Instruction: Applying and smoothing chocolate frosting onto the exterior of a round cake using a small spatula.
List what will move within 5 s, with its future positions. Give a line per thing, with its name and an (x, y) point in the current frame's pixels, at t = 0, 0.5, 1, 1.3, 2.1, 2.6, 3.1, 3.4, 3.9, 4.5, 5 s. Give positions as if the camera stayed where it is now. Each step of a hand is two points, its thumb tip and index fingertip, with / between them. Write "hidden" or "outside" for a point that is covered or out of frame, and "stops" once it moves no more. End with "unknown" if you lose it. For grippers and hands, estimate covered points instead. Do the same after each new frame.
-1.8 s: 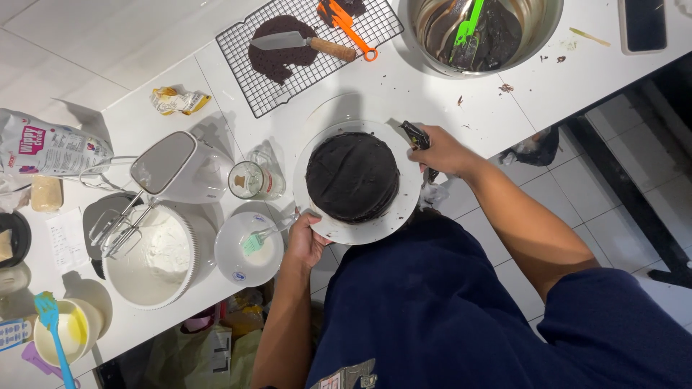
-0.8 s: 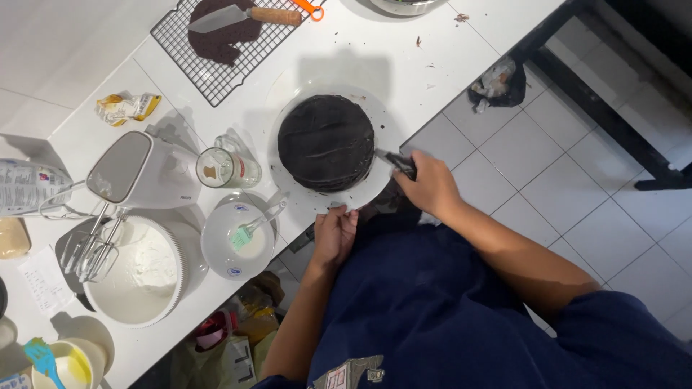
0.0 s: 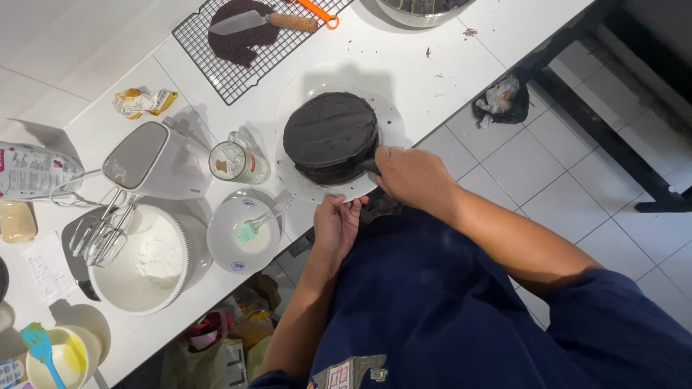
piping bag of chocolate frosting: (372, 166) (382, 155) (388, 133) (406, 106) (419, 160) (412, 133) (401, 172) (398, 172) (399, 146) (388, 161) (372, 154)
left hand: (344, 198)/(348, 196) (344, 199)/(347, 197) (342, 196)/(344, 198) (328, 209)/(328, 207) (356, 211)/(348, 204) (323, 208)/(316, 209) (322, 190)/(320, 187) (336, 202)/(324, 187) (317, 186)/(315, 183) (314, 198)/(309, 178) (315, 192)/(313, 171)
right hand: (378, 173)/(392, 167) (391, 161)/(402, 149) (397, 140)/(405, 131) (398, 120)/(402, 118) (402, 172)/(408, 164) (396, 149)/(399, 141) (383, 181)/(388, 173) (380, 178)/(386, 173) (378, 158)/(389, 156) (387, 165)/(395, 161) (366, 166)/(388, 159)

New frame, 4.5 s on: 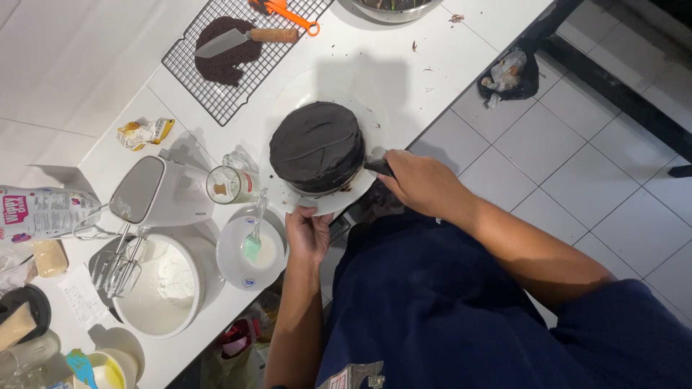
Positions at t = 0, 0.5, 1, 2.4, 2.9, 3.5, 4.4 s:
piping bag of chocolate frosting: (382, 168) (365, 162) (370, 155) (367, 129) hidden hidden (389, 116)
left hand: (315, 208)/(309, 189) (315, 204)/(312, 182) (309, 208)/(309, 190) (294, 212)/(307, 192) (298, 215)/(313, 196) (305, 211)/(318, 190) (327, 210)/(325, 191)
right hand: (380, 173)/(389, 166) (360, 175)/(383, 165) (368, 165)/(388, 158) (371, 129)/(384, 129) (372, 159)/(386, 159) (363, 175)/(382, 174) (393, 120)/(404, 128)

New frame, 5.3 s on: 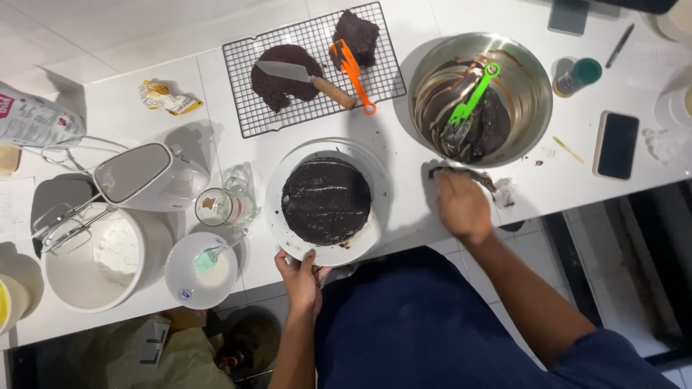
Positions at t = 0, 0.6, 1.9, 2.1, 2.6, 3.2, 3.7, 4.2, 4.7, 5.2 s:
small orange spatula: (354, 76) (353, 71) (359, 135) (358, 140) (381, 165) (391, 205) (377, 232) (335, 264) (279, 261) (433, 257)
left hand: (310, 253)/(290, 248) (289, 276)/(275, 277) (277, 235)/(275, 234) (276, 235)/(276, 235) (277, 234)/(279, 237) (291, 246)/(292, 250) (295, 245)/(296, 247) (290, 258)/(294, 251) (263, 292)/(268, 286) (288, 289)/(291, 284)
right hand: (437, 193)/(434, 176) (375, 107)/(374, 95) (366, 134)/(366, 127) (364, 141)/(362, 135) (385, 168)/(381, 164) (389, 207)/(389, 203) (381, 235)/(382, 230) (335, 261)/(340, 258) (272, 265)/(282, 270) (458, 249)/(462, 254)

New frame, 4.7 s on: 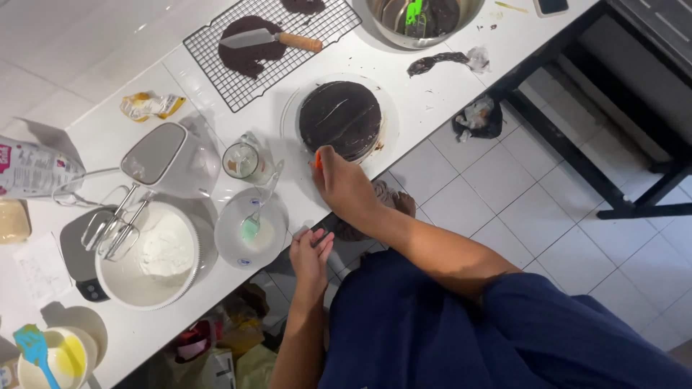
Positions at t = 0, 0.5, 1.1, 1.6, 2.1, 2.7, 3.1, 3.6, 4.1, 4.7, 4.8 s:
small orange spatula: (318, 161) (444, 79) (374, 34) (367, 61) (404, 104) (384, 52) (404, 89) (400, 149) (397, 175) (396, 127) (390, 132)
left hand: (310, 231)/(311, 231) (331, 217)/(332, 216) (362, 177)/(368, 182) (361, 183)/(364, 186) (359, 191)/(361, 194) (363, 186)/(362, 189) (346, 187)/(346, 190) (335, 210)/(337, 212) (331, 215)/(334, 218) (330, 193)/(334, 194) (328, 197)/(332, 198)
right hand: (313, 165)/(323, 170) (462, 62)/(467, 64) (378, 37)/(372, 31) (373, 60)/(365, 60) (406, 120)/(403, 120) (393, 57)/(399, 56) (413, 97)/(419, 96) (399, 175)/(406, 173) (400, 210)/(405, 197) (415, 158)/(407, 135) (403, 169)/(398, 142)

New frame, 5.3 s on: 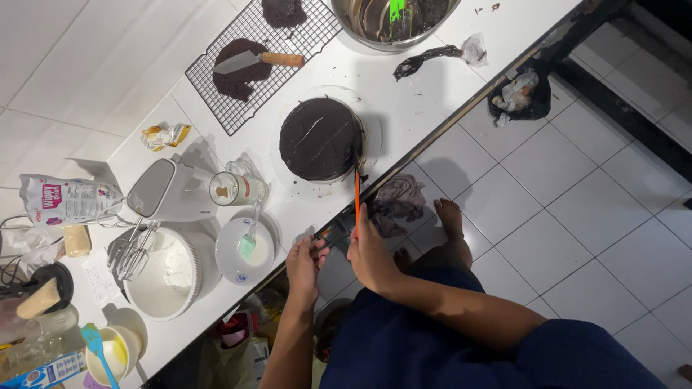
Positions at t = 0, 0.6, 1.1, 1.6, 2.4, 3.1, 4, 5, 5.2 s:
round chocolate cake on white plate: (321, 139) (321, 139) (321, 139) (321, 139) (321, 139) (321, 141) (318, 141) (310, 144) (307, 148)
small orange spatula: (357, 189) (379, 128) (361, 177) (348, 217) (405, 98) (378, 79) (378, 61) (380, 95) (354, 96)
left hand: (308, 238)/(316, 239) (304, 217)/(310, 216) (303, 236)/(309, 235) (306, 246)/(313, 245) (342, 197)/(345, 203) (350, 192)/(350, 198) (299, 196)/(288, 196) (344, 190)/(339, 201) (329, 203)/(324, 210)
right hand: (358, 238)/(365, 206) (393, 147)/(385, 133) (357, 216)/(362, 184) (346, 252)/(356, 224) (433, 73)/(432, 77) (390, 46)/(394, 45) (398, 63)/(411, 64) (403, 102)/(390, 100) (383, 109)/(364, 97)

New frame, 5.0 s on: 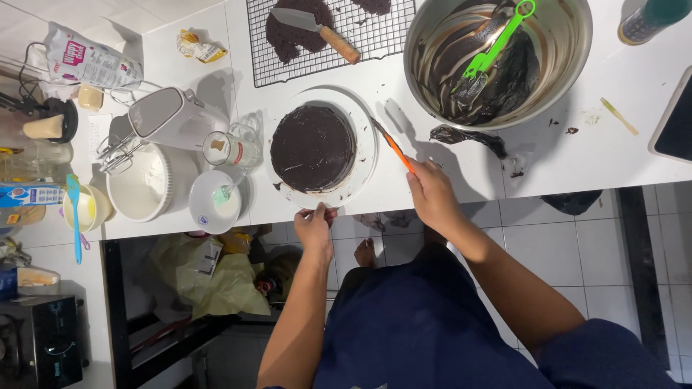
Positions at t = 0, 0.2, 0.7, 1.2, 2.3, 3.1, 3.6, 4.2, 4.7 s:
small orange spatula: (397, 150) (373, 135) (356, 139) (349, 184) (355, 196) (343, 212) (328, 216) (355, 186) (314, 216)
left hand: (321, 205)/(314, 209) (303, 206)/(297, 208) (296, 203)/(291, 203) (298, 209)/(294, 209) (279, 245)/(275, 243) (269, 250)/(266, 247) (263, 255)/(261, 253) (263, 255)/(261, 253) (254, 256)/(252, 254)
right hand: (411, 172)/(404, 159) (392, 164)/(383, 141) (373, 165)/(362, 143) (342, 213)/(351, 186) (340, 225)/(355, 202) (327, 232)/(345, 212) (310, 236)/(328, 213) (345, 210)/(360, 187) (292, 230)/(318, 211)

